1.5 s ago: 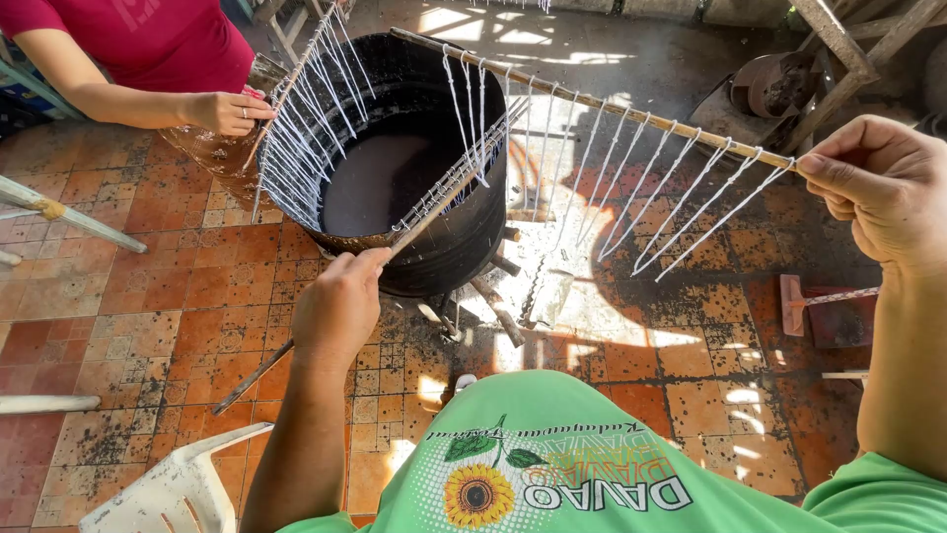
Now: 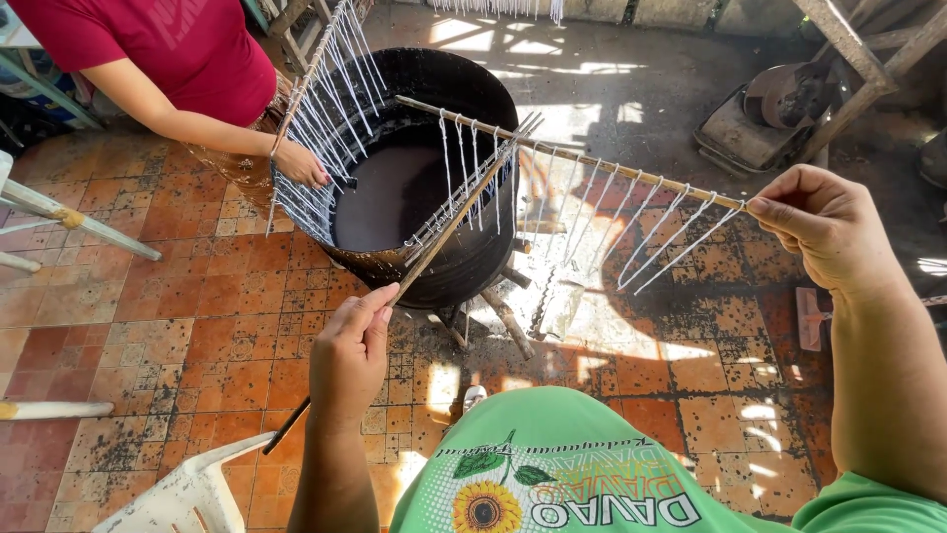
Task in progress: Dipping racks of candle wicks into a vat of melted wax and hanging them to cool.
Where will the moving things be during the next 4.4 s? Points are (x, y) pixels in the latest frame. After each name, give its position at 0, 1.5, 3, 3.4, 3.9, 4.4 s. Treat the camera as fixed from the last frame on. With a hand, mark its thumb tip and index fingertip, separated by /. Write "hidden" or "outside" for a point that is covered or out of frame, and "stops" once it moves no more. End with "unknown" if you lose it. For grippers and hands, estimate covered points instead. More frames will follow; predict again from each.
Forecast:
bare wooden stick: (402, 284) (455, 304) (360, 279) (373, 216) (600, 178) (802, 155)
light bamboo rod with white wicks: (574, 155) (550, 159) (548, 182) (592, 191) (734, 306) outside
left hand: (384, 312)/(391, 288) (434, 325)/(446, 301) (361, 357)/(353, 332) (375, 284)/(358, 253) (594, 231)/(596, 219) (821, 237)/(811, 183)
right hand: (754, 208)/(763, 209) (727, 204)/(742, 208) (742, 211)/(762, 214) (788, 248)/(800, 260) (902, 393)/(911, 394) outside

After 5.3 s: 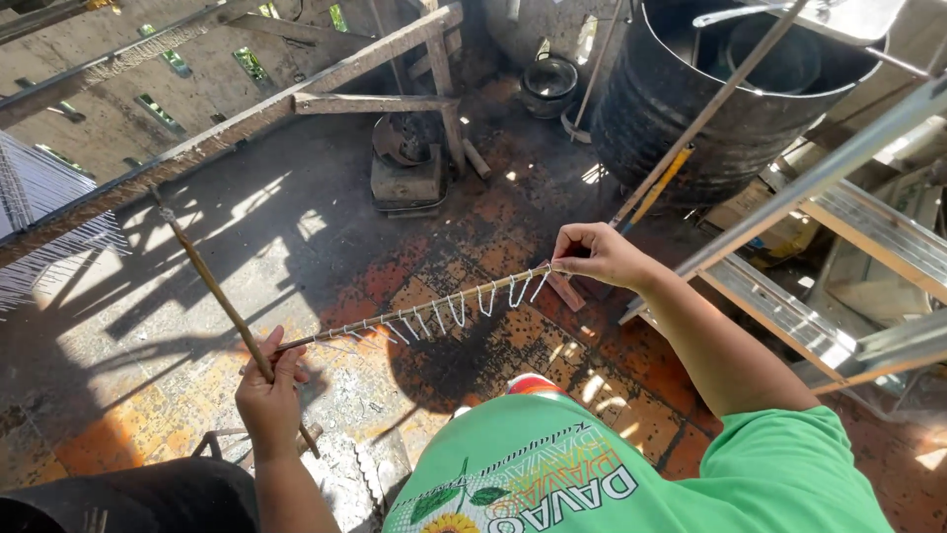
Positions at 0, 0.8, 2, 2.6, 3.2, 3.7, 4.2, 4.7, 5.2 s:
bare wooden stick: (237, 321) (125, 235) outside outside outside outside outside (295, 312) (470, 311)
light bamboo rod with white wicks: (419, 308) (265, 139) outside outside outside outside outside outside hidden
left hand: (293, 353)/(280, 331) (191, 249)/(181, 243) outside (9, 189)/(5, 190) (9, 198)/(5, 198) (14, 201)/(9, 204) (16, 211)/(24, 222) (293, 298)/(313, 289) (454, 297)/(457, 284)
right hand: (553, 266)/(556, 265) (335, 44)/(339, 42) outside outside outside outside outside (28, 171)/(34, 166) (284, 287)/(285, 289)

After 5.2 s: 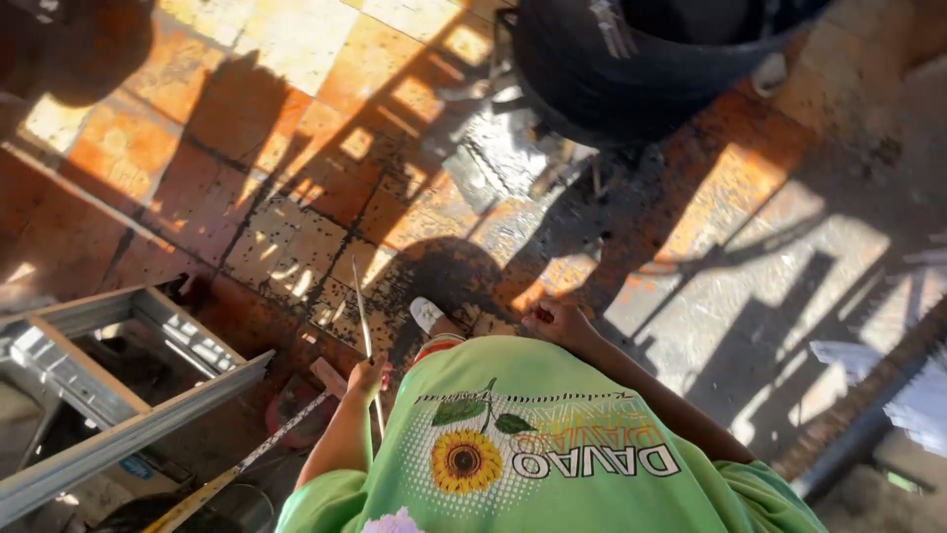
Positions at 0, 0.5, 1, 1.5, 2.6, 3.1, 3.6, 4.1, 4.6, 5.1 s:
bare wooden stick: (367, 341) (263, 338) (190, 195) (159, 104) outside outside outside outside outside outside
left hand: (386, 354)/(389, 370) (282, 356)/(289, 362) (209, 205)/(213, 217) (161, 127)/(161, 143) outside outside outside outside outside outside
right hand: (525, 322)/(530, 322) (501, 272)/(511, 274) (384, 97)/(388, 97) (371, 100)/(379, 108) outside outside outside outside outside outside

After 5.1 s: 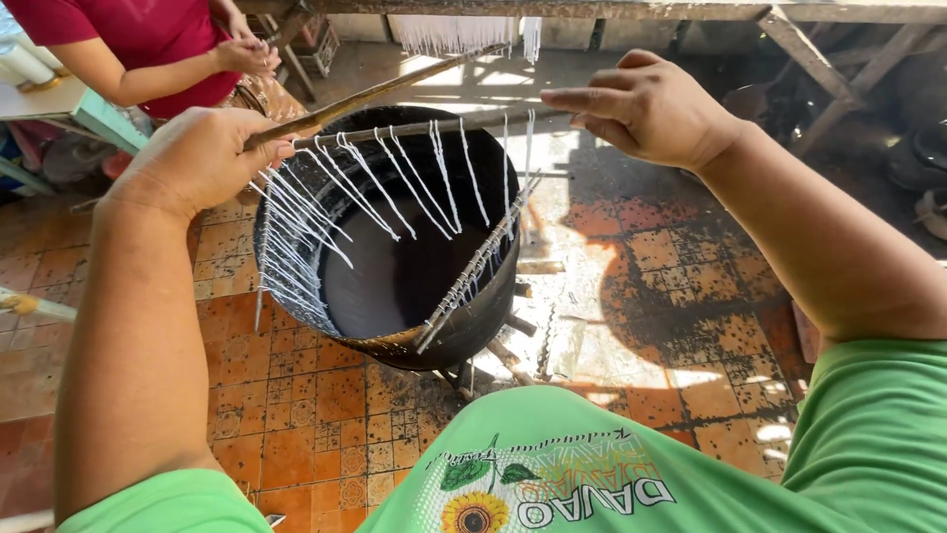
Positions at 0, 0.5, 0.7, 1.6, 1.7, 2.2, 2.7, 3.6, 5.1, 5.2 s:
bare wooden stick: (303, 123) (428, 147) (506, 160) (617, 338) (580, 347) (566, 380) (557, 365) (580, 373) (560, 372) (551, 369)
dark rod with white wicks: (422, 127) (538, 185) (608, 207) (742, 150) (706, 137) (665, 91) (662, 108) (668, 148) (660, 181) (660, 183)
left hand: (292, 148)/(275, 136) (422, 181)/(399, 181) (494, 198)/(478, 162) (564, 397)/(588, 356) (536, 393)/(556, 352) (514, 415)/(539, 382) (535, 383)/(566, 357) (547, 396)/(577, 369) (527, 399)/(560, 375) (520, 396)/(552, 372)
right hand: (575, 125)/(547, 97) (742, 221)/(703, 207) (842, 261)/(808, 242) outside outside (942, 312)/(914, 274) (881, 283)/(850, 240) (850, 312)/(856, 270) (847, 336)/(855, 297) (847, 340)/(855, 301)

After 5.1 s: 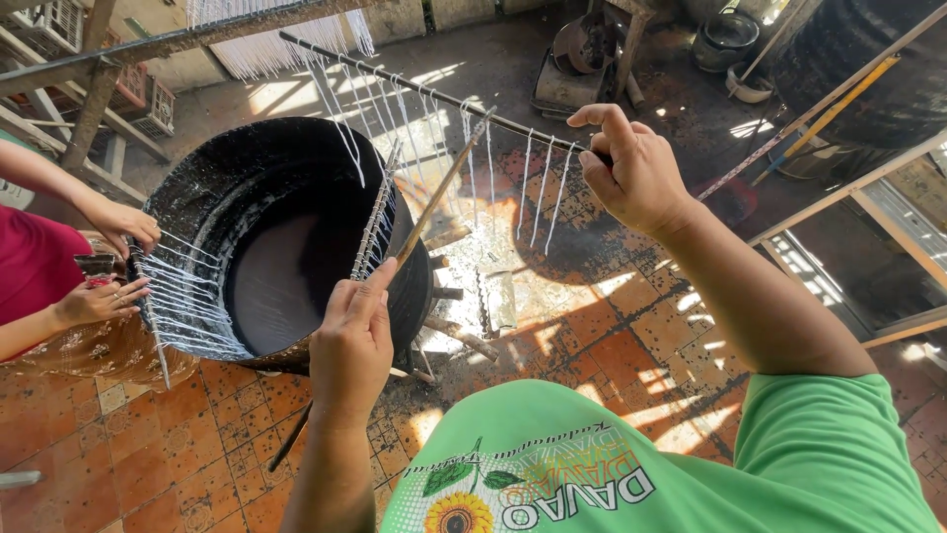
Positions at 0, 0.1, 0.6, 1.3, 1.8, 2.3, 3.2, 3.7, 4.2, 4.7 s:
bare wooden stick: (397, 264) (389, 264) (397, 274) (380, 273) (397, 294) (365, 297) (363, 273) (352, 271) (350, 270) (358, 261)
dark rod with white wicks: (441, 96) (440, 98) (435, 104) (438, 105) (439, 96) (461, 101) (466, 127) stops
left hand: (380, 296)/(396, 265) (373, 296)/(389, 266) (383, 308)/(399, 276) (367, 302)/(384, 271) (397, 296)/(408, 269) (354, 321)/(364, 293) (355, 298)/(368, 267) (343, 295)/(355, 264) (343, 295)/(353, 264) (350, 289)/(361, 258)
right hand: (593, 157)/(581, 125) (593, 159)/(581, 127) (590, 163)/(578, 131) (591, 162)/(579, 130) (598, 149)/(586, 123) (622, 163)/(609, 134) (623, 180)/(613, 156) (626, 181)/(615, 157) stops

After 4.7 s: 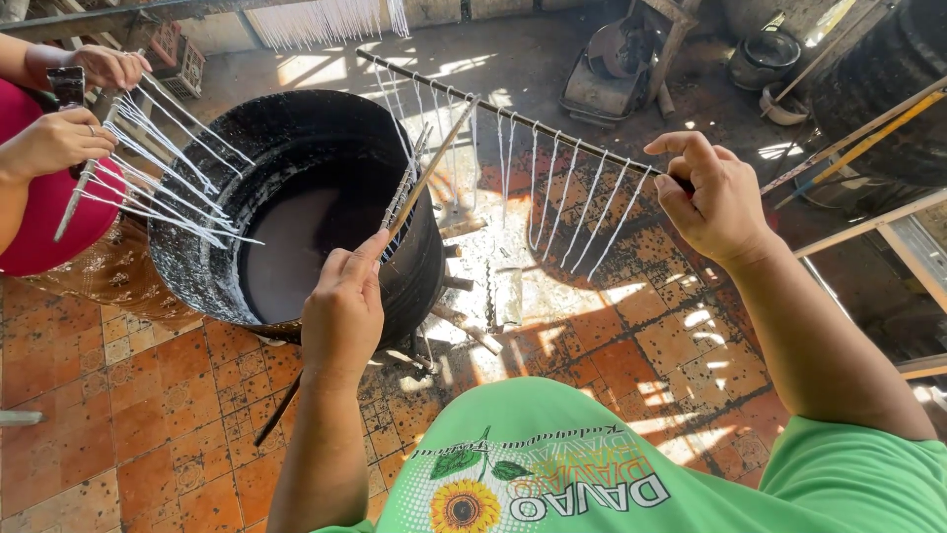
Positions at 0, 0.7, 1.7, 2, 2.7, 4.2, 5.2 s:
bare wooden stick: (386, 238) (384, 241) (383, 279) (393, 256) (434, 286) (418, 278) (360, 234)
dark rod with white wicks: (511, 116) (519, 111) (561, 113) (566, 132) (569, 136) (568, 127) (568, 137)
left hand: (375, 265)/(389, 236) (368, 271)/(386, 239) (377, 296)/(388, 266) (386, 272)/(396, 241) (430, 294)/(444, 270) (417, 278)/(430, 263) (355, 247)/(360, 214)
right hand: (665, 182)/(661, 156) (673, 185)/(668, 157) (723, 181)/(710, 155) (723, 192)/(712, 172) (731, 198)/(721, 178) (732, 186)/(721, 169) (732, 197)/(724, 183)

